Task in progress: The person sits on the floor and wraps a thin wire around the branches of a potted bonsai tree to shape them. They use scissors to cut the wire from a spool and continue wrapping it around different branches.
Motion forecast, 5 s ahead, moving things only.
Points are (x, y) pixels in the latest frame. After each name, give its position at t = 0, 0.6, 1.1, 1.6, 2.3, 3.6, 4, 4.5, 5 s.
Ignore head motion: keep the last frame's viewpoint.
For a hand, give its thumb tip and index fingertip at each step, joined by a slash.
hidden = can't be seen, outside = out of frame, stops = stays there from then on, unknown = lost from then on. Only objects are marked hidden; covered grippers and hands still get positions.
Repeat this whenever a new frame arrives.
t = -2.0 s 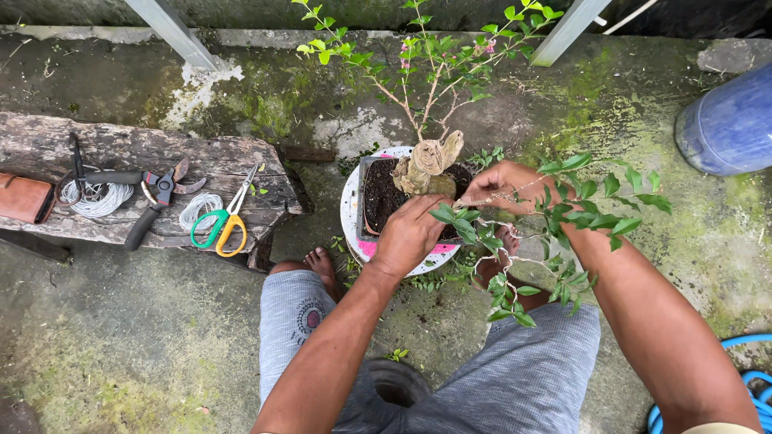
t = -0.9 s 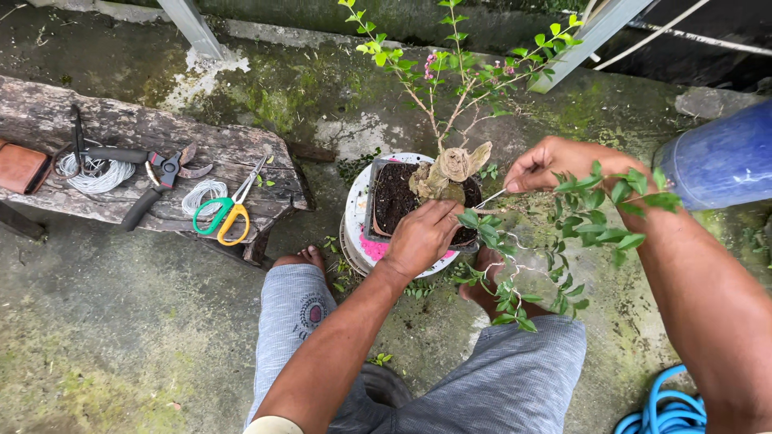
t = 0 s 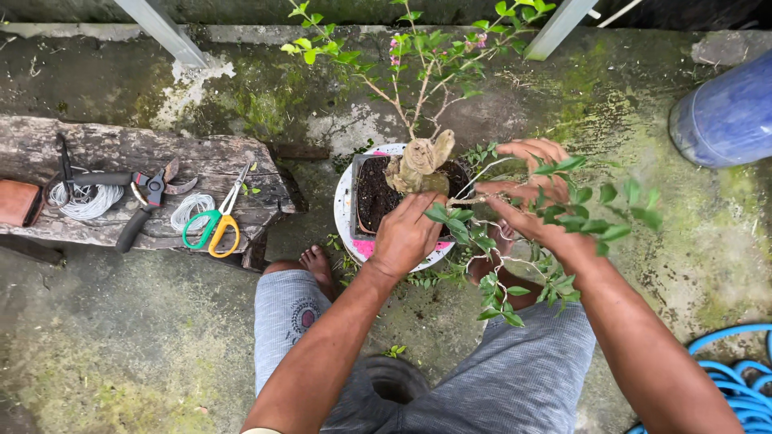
thin silver wire piece: (474, 178) (468, 186) (459, 200) (462, 203) (465, 194) (471, 190) (488, 188) (483, 176) (514, 184)
left hand: (442, 212)/(446, 201) (439, 215)/(445, 201) (441, 214)/(447, 202) (442, 211)/(448, 201) (443, 214)/(445, 203) (451, 214)/(458, 198) stops
right hand: (475, 199)/(488, 156) (475, 205)/(483, 188) (464, 210)/(453, 208) (468, 202)/(461, 209) (480, 176)/(479, 186) (497, 169)/(498, 178) (522, 177)/(530, 188) (509, 153)/(519, 158) (578, 165)/(558, 177)

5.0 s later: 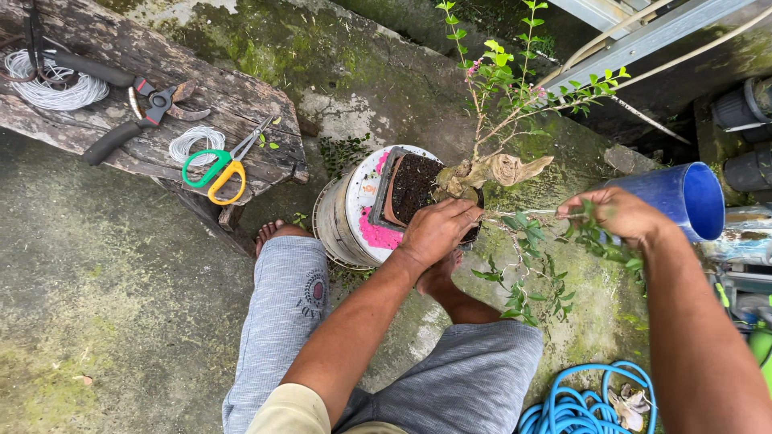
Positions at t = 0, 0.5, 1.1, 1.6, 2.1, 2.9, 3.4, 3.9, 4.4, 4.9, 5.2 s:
thin silver wire piece: (523, 212) (504, 235) (476, 241) (470, 243) (482, 232) (505, 212) (511, 224) (507, 240) (502, 244) (484, 248) (490, 224)
left hand: (471, 221)/(481, 211) (477, 223)/(479, 212) (473, 225)/(477, 212) (470, 229)/(478, 213) (474, 225)/(478, 214) (475, 225)/(477, 217) (478, 227)/(479, 216) (480, 225)/(479, 215) (488, 232)/(492, 218) (489, 234)/(495, 227) (490, 230)/(493, 226)
right hand: (580, 211)/(561, 216) (525, 234)/(527, 217) (471, 279)/(458, 266) (456, 267)/(453, 255) (495, 240)/(492, 233) (536, 205)/(538, 216) (553, 227)/(543, 231) (539, 270)/(536, 266) (516, 284)/(513, 273) (485, 279)/(483, 273) (506, 208)/(513, 216)

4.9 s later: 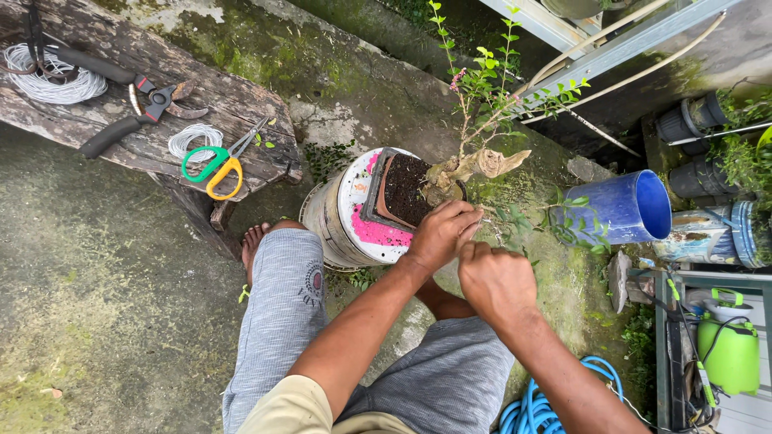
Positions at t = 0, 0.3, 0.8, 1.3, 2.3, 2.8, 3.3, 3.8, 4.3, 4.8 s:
thin silver wire piece: (474, 233) (480, 210) (501, 212) (492, 232) (480, 210) (477, 213) (478, 208) (473, 202) (475, 185) (491, 188)
left hand: (476, 223)/(482, 217) (477, 219)/(479, 216) (477, 218)/(480, 216) (480, 217)/(486, 216) (475, 231)/(480, 210) (472, 225)/(478, 220) (470, 188)/(476, 181) (478, 210)/(483, 202) (472, 203)/(478, 196) (485, 209)/(494, 208)
right hand: (476, 260)/(473, 256) (494, 194)/(499, 202) (534, 211)/(529, 218) (496, 262)/(504, 269) (485, 214)/(483, 221) (493, 223)/(494, 220) (503, 225)/(487, 199) (515, 261)/(553, 193) (513, 262)/(545, 196) (519, 261)/(543, 198)

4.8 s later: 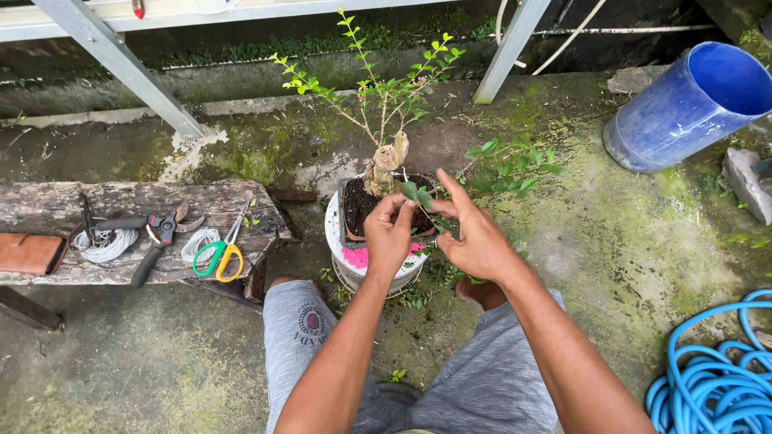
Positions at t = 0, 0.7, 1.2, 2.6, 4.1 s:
thin silver wire piece: (405, 181) (410, 179) (411, 171) (401, 200) (408, 219)
right hand: (447, 239)/(442, 169) (455, 239)/(444, 172) (440, 188)/(413, 189) (405, 207)/(398, 208) (419, 249)/(416, 233)

